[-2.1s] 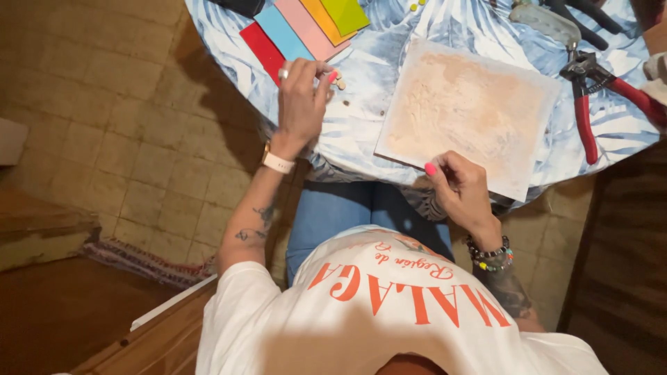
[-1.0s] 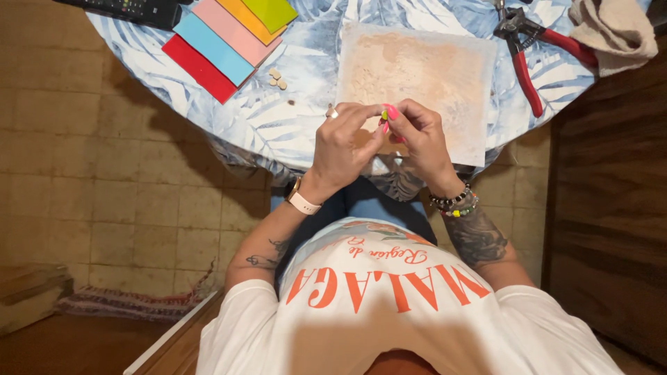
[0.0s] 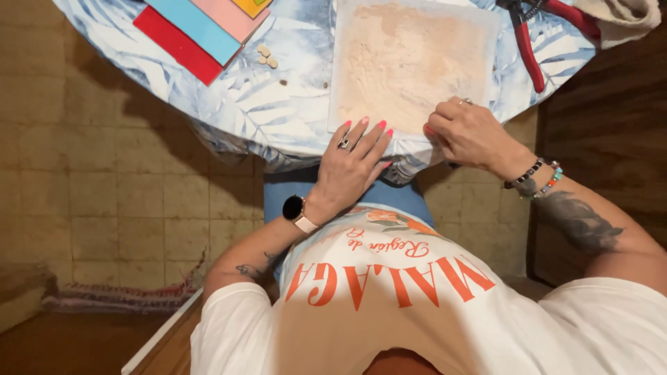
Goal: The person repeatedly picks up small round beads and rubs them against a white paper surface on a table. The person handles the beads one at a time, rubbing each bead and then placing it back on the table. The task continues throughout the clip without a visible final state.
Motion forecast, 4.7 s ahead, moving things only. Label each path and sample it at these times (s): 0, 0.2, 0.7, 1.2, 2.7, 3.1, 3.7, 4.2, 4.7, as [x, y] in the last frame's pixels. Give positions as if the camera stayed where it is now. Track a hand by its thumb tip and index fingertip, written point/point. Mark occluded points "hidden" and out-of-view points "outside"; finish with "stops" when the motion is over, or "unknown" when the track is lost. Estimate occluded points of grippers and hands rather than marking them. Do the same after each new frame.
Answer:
left hand: [389, 158]/[390, 134] [393, 165]/[392, 142] [389, 168]/[395, 142] [386, 171]/[396, 144] [395, 183]/[399, 148] [395, 181]/[401, 147] [390, 178]/[401, 145] [387, 178]/[400, 147] [231, 226]/[245, 235]
right hand: [431, 130]/[438, 128] [385, 124]/[390, 120] [428, 146]/[436, 143] [399, 133]/[407, 131] [378, 98]/[389, 109] [441, 144]/[449, 145] [434, 149]/[436, 146] [407, 138]/[413, 133] [428, 115]/[434, 126]

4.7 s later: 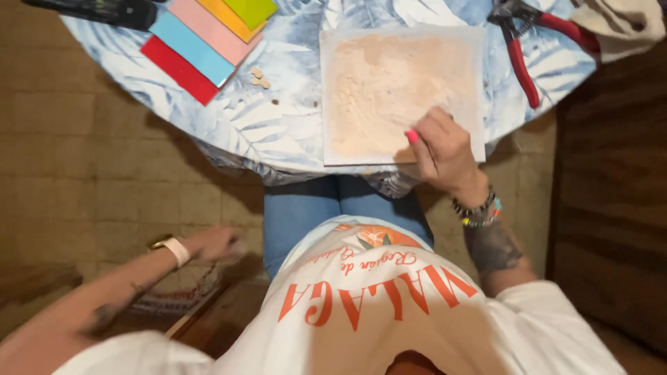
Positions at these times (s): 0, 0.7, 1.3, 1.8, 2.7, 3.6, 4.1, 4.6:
small round lime-green bead: hidden hidden [416, 127] hidden hidden [408, 132] [404, 135] [403, 136]
left hand: [228, 237]/[242, 246] [221, 243]/[223, 236] [403, 145]/[415, 114] [409, 129]/[411, 119] [404, 127]/[400, 126] [404, 135]/[406, 128] [399, 137]/[398, 130] [394, 137]/[395, 126]
right hand: [410, 131]/[417, 141] [409, 141]/[412, 155] [419, 125]/[411, 143] [413, 125]/[408, 140] [409, 127]/[406, 144] [411, 130]/[403, 146] stops

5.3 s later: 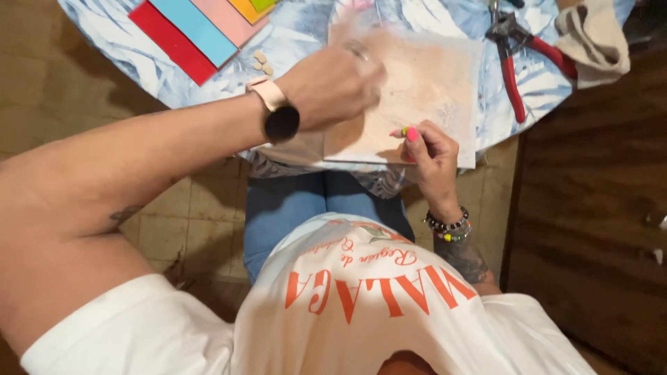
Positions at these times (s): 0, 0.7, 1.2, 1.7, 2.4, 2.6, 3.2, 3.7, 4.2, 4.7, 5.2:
small round lime-green bead: [404, 131] hidden hidden [403, 133] [390, 134] [390, 134] [391, 132] [391, 131] [391, 134] hidden hidden
left hand: [355, 99]/[364, 84] [385, 116]/[378, 117] [389, 118]/[379, 118] [393, 142]/[399, 124] [388, 143]/[390, 125] [374, 164]/[375, 144] [363, 180]/[368, 145] [385, 146]/[390, 115] [386, 143]/[390, 127] [381, 181]/[381, 150] [367, 184]/[378, 150]
right hand: [407, 130]/[396, 135] [398, 135]/[392, 140] [398, 138]/[394, 142] [405, 137]/[396, 140] [395, 134]/[395, 143] [408, 135]/[416, 135] [382, 128]/[385, 127] [396, 135]/[400, 146] [396, 134]/[401, 148] [409, 148]/[410, 142] [413, 149]/[411, 143]

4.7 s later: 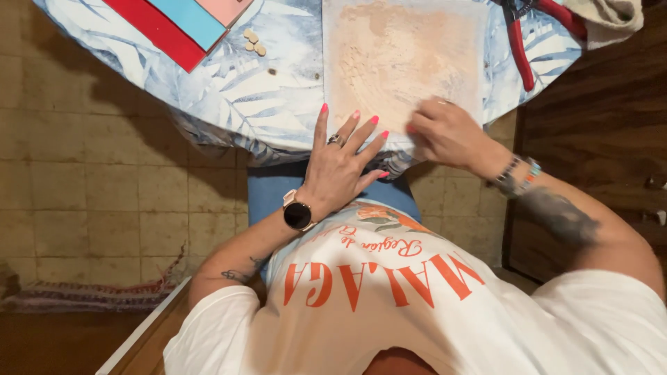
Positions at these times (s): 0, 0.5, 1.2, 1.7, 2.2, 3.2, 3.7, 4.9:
left hand: [386, 167]/[385, 135] [372, 171]/[382, 135] [378, 171]/[387, 136] [387, 133]/[391, 108] [393, 127]/[399, 111] [374, 169]/[380, 133] [370, 173]/[379, 131] [391, 135]/[395, 112]
right hand: [414, 132]/[416, 125] [419, 133]/[417, 126] [434, 129]/[431, 123] [403, 119]/[410, 134] [402, 116]/[407, 131] [382, 108]/[386, 107] [419, 140]/[419, 129] [401, 121]/[407, 134]

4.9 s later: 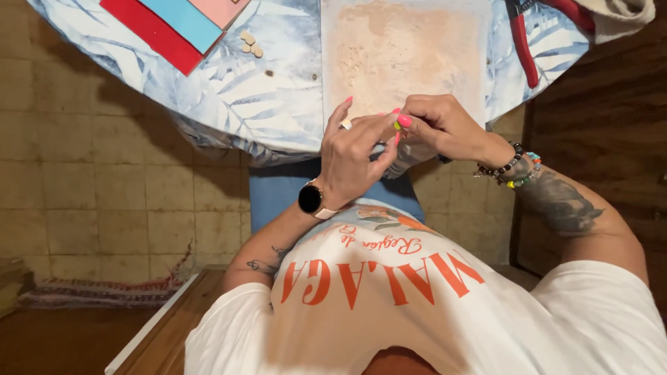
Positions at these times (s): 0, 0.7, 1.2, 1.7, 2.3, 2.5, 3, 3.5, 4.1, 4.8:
left hand: [393, 137]/[397, 114] [391, 161]/[389, 132] [383, 171]/[385, 137] [381, 174]/[386, 137] [384, 172]/[388, 137] [383, 172]/[389, 136] [380, 172]/[386, 138] [402, 140]/[403, 114] [403, 147]/[401, 124] [387, 174]/[388, 137]
right hand: [404, 123]/[410, 136] [435, 126]/[440, 120] [389, 103]/[394, 102] [397, 113]/[403, 111] [421, 131]/[423, 127] [405, 124]/[412, 119] [407, 121]/[407, 119] [411, 124]/[411, 140] [417, 127]/[423, 135] [381, 102]/[391, 105]

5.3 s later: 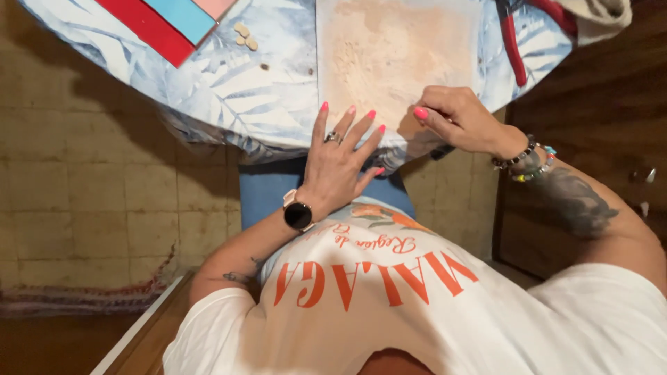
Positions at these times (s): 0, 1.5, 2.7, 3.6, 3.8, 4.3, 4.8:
left hand: [378, 169]/[382, 131] [390, 167]/[388, 129] [376, 163]/[386, 135] [400, 138]/[405, 108] [399, 135]/[405, 111] [396, 138]/[397, 117] [377, 165]/[381, 131]
right hand: [419, 115]/[426, 124] [443, 115]/[440, 106] [385, 108]/[391, 106] [412, 124]/[414, 139] [409, 123]/[412, 137] [406, 126]/[405, 134] [383, 110]/[390, 113]

